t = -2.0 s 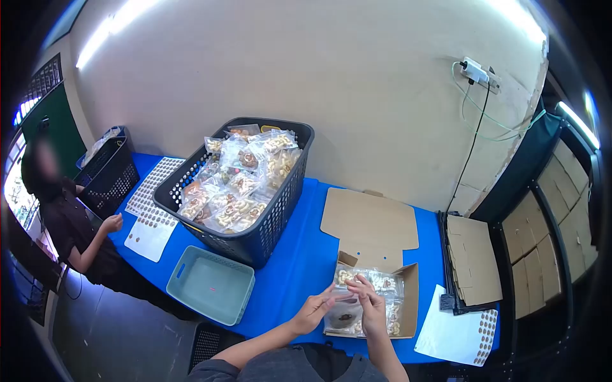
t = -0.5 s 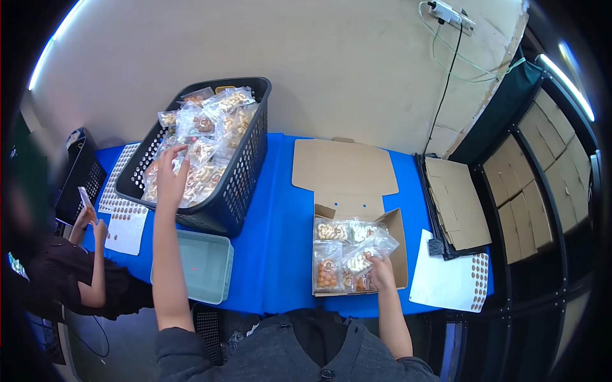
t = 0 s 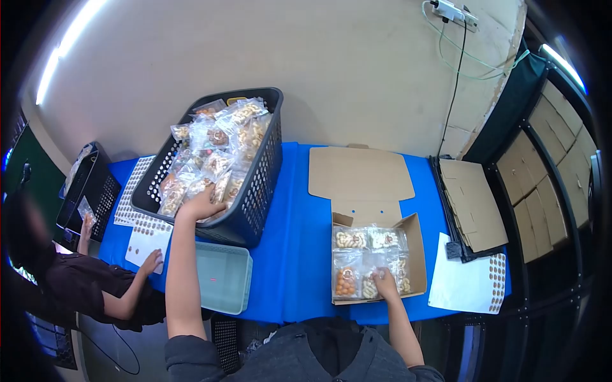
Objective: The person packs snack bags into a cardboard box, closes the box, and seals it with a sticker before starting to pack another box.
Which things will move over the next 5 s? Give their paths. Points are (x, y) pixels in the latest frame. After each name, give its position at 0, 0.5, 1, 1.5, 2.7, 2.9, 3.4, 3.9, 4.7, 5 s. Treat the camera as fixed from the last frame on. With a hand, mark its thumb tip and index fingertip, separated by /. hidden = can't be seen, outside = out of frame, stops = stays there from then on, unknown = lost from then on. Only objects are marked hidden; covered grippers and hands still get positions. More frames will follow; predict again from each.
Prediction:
clear bag of pale yellow curved snacks: (220, 189) (209, 170) (206, 153) (342, 259) (321, 268) (322, 271) (332, 281) (330, 278) (341, 276) (342, 277)
left hand: (224, 208)/(212, 185) (207, 185)/(201, 172) (192, 178)/(194, 160) (330, 269)/(335, 273) (320, 280)/(316, 260) (312, 276)/(312, 258) (335, 307)/(326, 260) (308, 266)/(317, 266) (329, 280)/(332, 274) (314, 270)/(326, 262)
right hand: (372, 277)/(379, 269) (376, 277)/(385, 264) (392, 268)/(389, 261) (399, 256)/(394, 242) (328, 270)/(322, 261) (322, 274)/(318, 265) (338, 267)/(333, 257) (350, 265)/(332, 261) (336, 268)/(336, 254) (354, 263)/(341, 256)

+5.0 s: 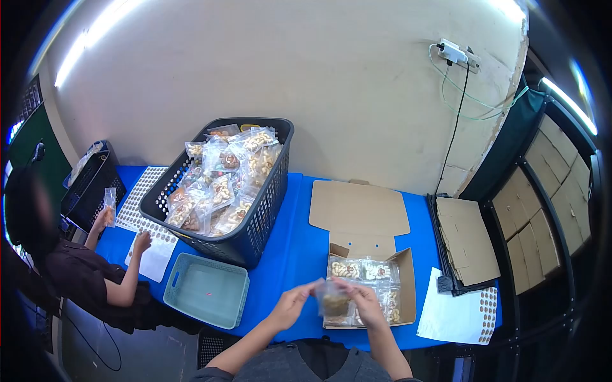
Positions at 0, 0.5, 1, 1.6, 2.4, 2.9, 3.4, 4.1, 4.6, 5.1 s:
clear bag of pale yellow curved snacks: (335, 300) (333, 288) (333, 311) (331, 294) (333, 282) (338, 296) (336, 287) (388, 264) (419, 295) (410, 296)
left hand: (310, 291)/(321, 285) (337, 307)/(332, 280) (318, 294)/(328, 290) (329, 301)/(330, 287) (337, 306)/(321, 269) (329, 296)/(330, 283) (334, 297)/(333, 279) (274, 255)/(273, 248) (175, 182)/(173, 175) (173, 197)/(174, 200)
right hand: (347, 288)/(336, 281) (330, 291)/(336, 270) (342, 284)/(330, 284) (331, 286)/(344, 267) (334, 294)/(333, 270) (332, 284)/(340, 263) (353, 271)/(350, 258) (396, 269)/(395, 266) (423, 296)/(429, 295) (419, 297)/(424, 295)

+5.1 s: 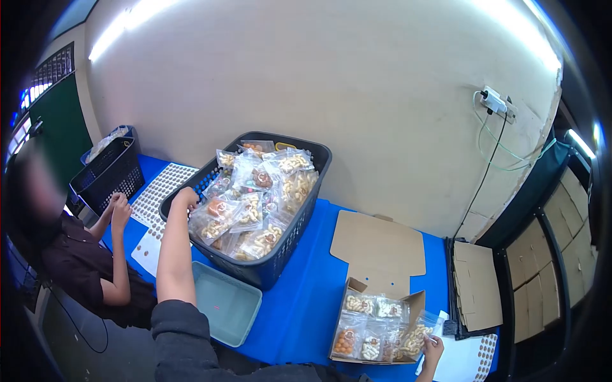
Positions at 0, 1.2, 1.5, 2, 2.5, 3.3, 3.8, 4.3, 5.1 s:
clear bag of pale yellow curved snacks: (417, 337) (422, 339) (417, 335) (390, 341) (396, 338) (390, 332) (393, 343) stops
clear bag of yellow and green candies: (203, 198) (193, 150) (275, 255) (322, 295) (314, 294) (282, 286) (309, 306) (324, 312) (343, 325)
left hand: (196, 203)/(196, 206) (175, 166)/(168, 157) (254, 248)/(267, 236) (306, 311)/(312, 297) (298, 311)/(304, 302) (259, 288)/(262, 274) (297, 317)/(304, 311) (310, 318)/(308, 308) (345, 327)/(342, 321)
right hand: (426, 338)/(431, 337) (432, 345)/(433, 344) (425, 337)/(426, 338) (397, 338)/(398, 339) (404, 329)/(402, 329) (400, 321)/(406, 316) (299, 318)/(313, 293) (320, 315)/(322, 311) (348, 326)/(342, 323)

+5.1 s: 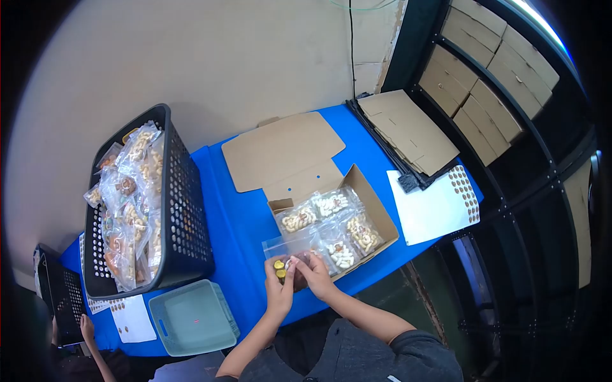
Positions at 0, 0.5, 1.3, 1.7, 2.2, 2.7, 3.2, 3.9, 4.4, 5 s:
clear bag of white snacks: (338, 250) (338, 250) (338, 250) (338, 250) (338, 250) (338, 250) (338, 250) (338, 250) (338, 250) (325, 255)
clear bag of yellow and green candies: (289, 262) (377, 215) (385, 222) (382, 199) (391, 216) (385, 190) (380, 222) (386, 193) (390, 196) (380, 211)
left hand: (291, 265)/(284, 259) (369, 221)/(362, 217) (369, 221)/(369, 220) (365, 221)/(355, 204) (378, 214)/(370, 208) (373, 223)/(358, 204) (367, 222)/(367, 218) (347, 226)/(332, 218) (381, 236)/(376, 226) (364, 242)/(362, 228)
right hand: (294, 259)/(288, 258) (373, 219)/(367, 221) (384, 215)/(373, 219) (385, 204)/(372, 200) (382, 203)/(377, 195) (394, 192)/(381, 189) (372, 221)/(365, 205) (390, 199)/(384, 197) (397, 200)/(392, 197) (384, 213)/(383, 207)

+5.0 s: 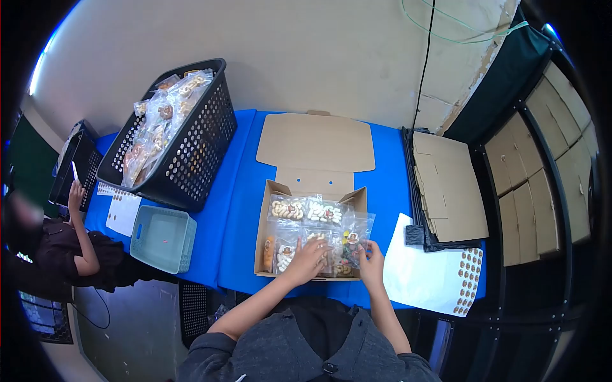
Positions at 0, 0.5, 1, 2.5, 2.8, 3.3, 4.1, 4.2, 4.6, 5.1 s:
clear bag of white snacks: (287, 252) (286, 251) (302, 250) (290, 258) stops
clear bag of pale yellow curved snacks: (318, 248) (315, 249) (312, 247) (308, 259) stops
clear bag of yellow and green candies: (353, 243) (342, 248) (334, 256) (330, 259) stops
clear bag of orange snacks: (135, 157) (135, 157) (135, 157) (135, 157) (135, 157) (135, 157) (142, 130) (134, 125) (125, 186) (168, 221)
left hand: (323, 262)/(330, 249) (307, 266)/(298, 236) (310, 263)/(308, 237) (268, 246)/(269, 223) (129, 187)/(127, 171) (98, 145)/(94, 138) (117, 166)/(116, 161) (116, 164)/(114, 161) (108, 204)/(94, 181) (146, 231)/(152, 222)
right hand: (360, 248)/(363, 242) (346, 253)/(349, 247) (330, 253)/(334, 248) (308, 261)/(305, 250) (315, 237)/(307, 225) (197, 181)/(184, 172) (137, 138)/(133, 134) (124, 129)/(117, 122) (98, 175)/(103, 167) (142, 226)/(153, 199)

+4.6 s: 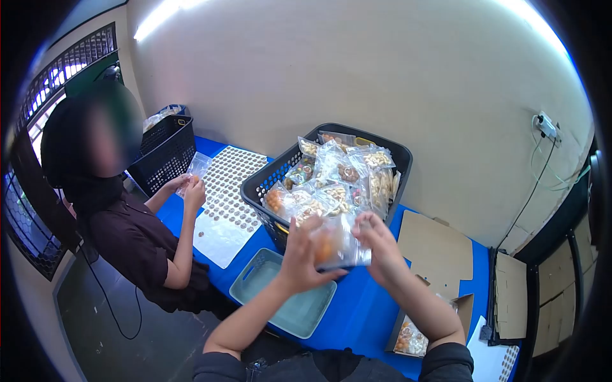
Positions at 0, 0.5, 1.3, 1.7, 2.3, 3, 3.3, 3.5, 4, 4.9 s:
clear bag of orange snacks: (337, 244) (365, 295) (437, 316) (433, 336) (420, 339) (426, 327) (421, 328) (419, 334) (439, 314) (451, 319)
left hand: (342, 265)/(328, 226) (370, 306)/(367, 295) (440, 335)/(441, 317) (442, 337)/(442, 322) (426, 325)/(427, 325) (443, 339)/(441, 313) (430, 325)/(433, 319) (429, 332)/(435, 327) (442, 341)/(446, 307) (430, 317)/(430, 305)
right hand: (357, 229)/(359, 220) (384, 303)/(392, 277) (448, 321)/(444, 313) (453, 321)/(450, 314) (446, 328)/(436, 326) (430, 325)/(442, 309) (434, 324)/(434, 320) (444, 325)/(437, 323) (453, 326)/(450, 311) (456, 326)/(458, 319)

